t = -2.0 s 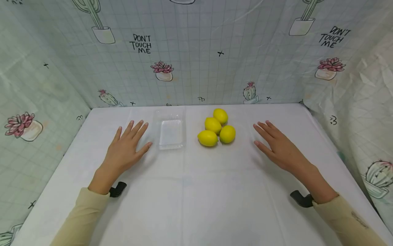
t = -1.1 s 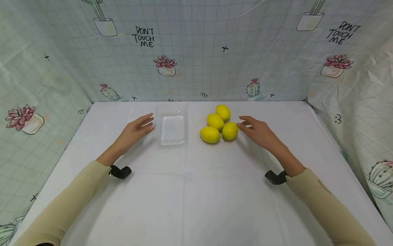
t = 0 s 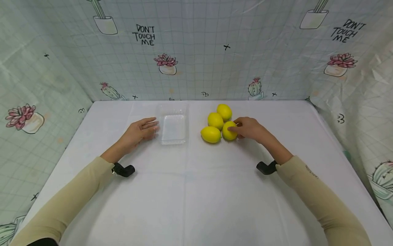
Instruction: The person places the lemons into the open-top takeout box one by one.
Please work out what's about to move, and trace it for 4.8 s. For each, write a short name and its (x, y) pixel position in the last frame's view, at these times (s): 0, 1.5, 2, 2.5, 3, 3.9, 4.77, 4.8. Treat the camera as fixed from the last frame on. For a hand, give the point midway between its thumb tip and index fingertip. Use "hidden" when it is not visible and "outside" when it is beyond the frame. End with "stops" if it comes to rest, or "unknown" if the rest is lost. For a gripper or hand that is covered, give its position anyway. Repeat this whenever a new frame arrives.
yellow lemon: (230, 131) (233, 131) (236, 129) (232, 117) (212, 111) (190, 106) (171, 107) (170, 107)
right hand: (230, 127) (232, 131) (234, 130) (231, 120) (209, 112) (186, 108) (168, 107) (168, 108)

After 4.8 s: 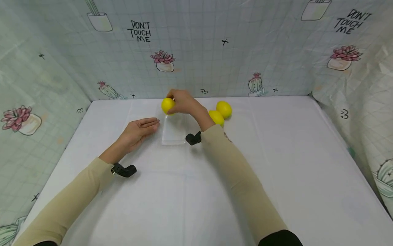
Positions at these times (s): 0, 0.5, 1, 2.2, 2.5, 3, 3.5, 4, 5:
yellow lemon: (168, 105) (167, 114) stops
yellow lemon: (216, 134) (216, 134) (216, 134) (216, 134) (215, 135) (222, 139) (226, 141) (227, 141) (217, 133)
right hand: (165, 106) (163, 111) (163, 111) (206, 124) (213, 136) (220, 141) (225, 143) (226, 143) (216, 136)

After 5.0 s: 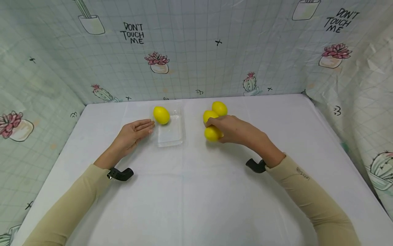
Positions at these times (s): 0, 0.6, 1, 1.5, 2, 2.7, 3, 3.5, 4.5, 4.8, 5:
yellow lemon: (213, 133) (202, 128) (192, 124) (183, 117) (175, 109) (165, 102) (167, 106) (172, 111) (174, 114) stops
right hand: (213, 136) (200, 132) (190, 127) (179, 120) (170, 110) (162, 102) (163, 106) (168, 110) stops

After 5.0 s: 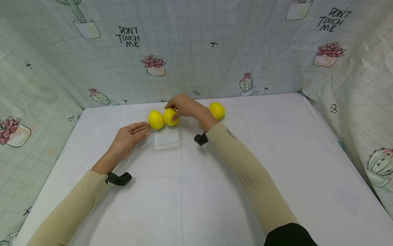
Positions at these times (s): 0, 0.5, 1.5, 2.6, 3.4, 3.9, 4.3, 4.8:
yellow lemon: (171, 117) (166, 116) (161, 120) stops
yellow lemon: (217, 111) (217, 111) (217, 111) (217, 110) (223, 111) (228, 113) (228, 115) (227, 117)
right hand: (166, 114) (164, 115) (205, 111) (213, 105) (218, 109) (225, 114) stops

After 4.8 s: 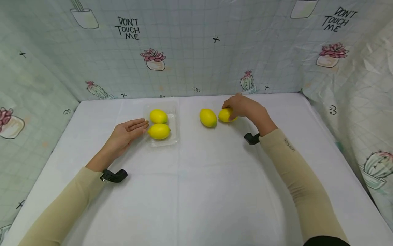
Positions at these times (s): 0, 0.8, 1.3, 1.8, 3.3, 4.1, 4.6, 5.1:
yellow lemon: (227, 115) (231, 118) (225, 115) (213, 113) (197, 112) (188, 114) (172, 115) (168, 121)
right hand: (225, 115) (229, 120) (223, 117) (212, 115) (192, 114) (184, 114) (169, 115) (164, 122)

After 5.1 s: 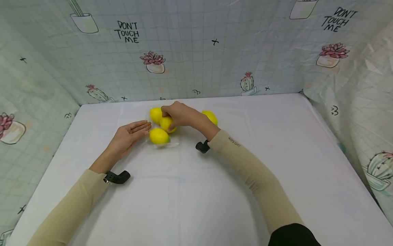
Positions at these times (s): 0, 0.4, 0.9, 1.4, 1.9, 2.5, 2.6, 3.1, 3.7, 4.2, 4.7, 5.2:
yellow lemon: (168, 124) (166, 123) (170, 117) (170, 114) stops
yellow lemon: (209, 118) (209, 118) (209, 118) (209, 118) (209, 118) (209, 118) (209, 118) (208, 119) (205, 124) (202, 126) (198, 120) (190, 114)
right hand: (164, 124) (164, 125) (166, 118) (168, 115) (168, 114) (199, 113) (204, 113) (206, 116) (202, 124) (201, 129) (197, 125) (189, 119)

